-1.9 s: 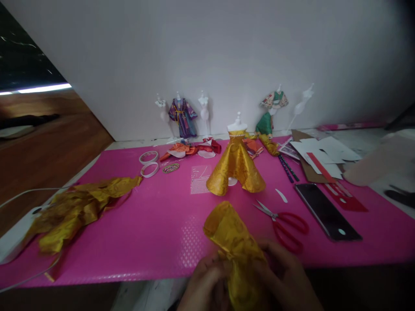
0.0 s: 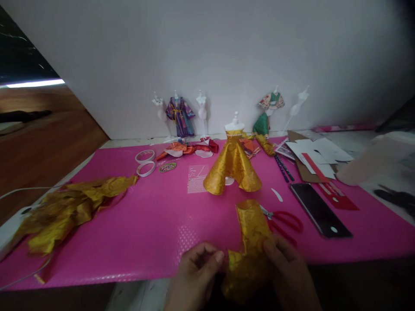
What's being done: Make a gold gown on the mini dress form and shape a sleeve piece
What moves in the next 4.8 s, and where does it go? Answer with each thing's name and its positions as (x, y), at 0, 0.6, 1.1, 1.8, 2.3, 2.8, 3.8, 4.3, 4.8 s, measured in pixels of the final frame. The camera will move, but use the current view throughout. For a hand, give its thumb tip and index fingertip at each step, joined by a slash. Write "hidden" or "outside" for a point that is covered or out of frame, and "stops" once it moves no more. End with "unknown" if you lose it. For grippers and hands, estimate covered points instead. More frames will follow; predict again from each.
gold satin sleeve piece: (250, 252) (245, 248) (242, 249) (239, 251) (233, 254) (242, 253) (240, 246) (235, 254) (251, 250)
left hand: (225, 250)/(220, 271) (233, 250)/(236, 265) (229, 247)/(234, 258) (223, 248)/(227, 263) (212, 247)/(215, 264) (221, 247)/(224, 250) (232, 257)/(229, 261) (218, 243)/(218, 262) (209, 248)/(213, 252)
right hand: (261, 244)/(263, 257) (252, 250)/(251, 258) (249, 250)/(252, 266) (244, 256)/(246, 267) unknown

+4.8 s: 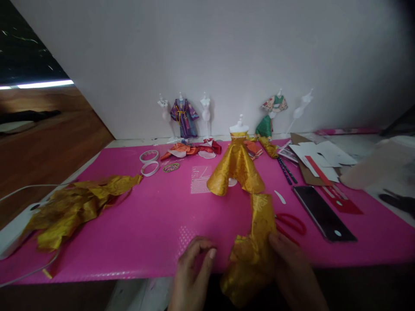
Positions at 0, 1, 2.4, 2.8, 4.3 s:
gold satin sleeve piece: (254, 251) (233, 251) (243, 235) (273, 268) (261, 297)
left hand: (213, 247)/(216, 252) (215, 242)/(219, 238) (225, 240)/(232, 246) unknown
right hand: (267, 235)/(264, 240) (244, 256)/(240, 234) (269, 266)/(263, 263) (284, 265)/(268, 238) (265, 310)/(259, 305)

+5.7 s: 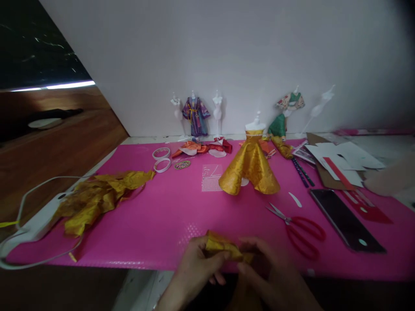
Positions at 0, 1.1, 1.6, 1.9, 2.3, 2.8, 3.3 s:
gold satin sleeve piece: (230, 255) (229, 262) (230, 263) (231, 263) (232, 265) (235, 266) (240, 271)
left hand: (231, 252)/(232, 252) (232, 252)/(230, 261) (231, 253)/(232, 259) (230, 253)/(232, 260) (233, 246)/(234, 258) (234, 247)/(233, 265) (238, 249)/(242, 262)
right hand: (243, 262)/(238, 248) (248, 247)/(244, 257) (246, 253)/(241, 263) (246, 254)/(242, 265) (245, 256)/(239, 264) (253, 250)/(252, 261) (243, 254)/(251, 269)

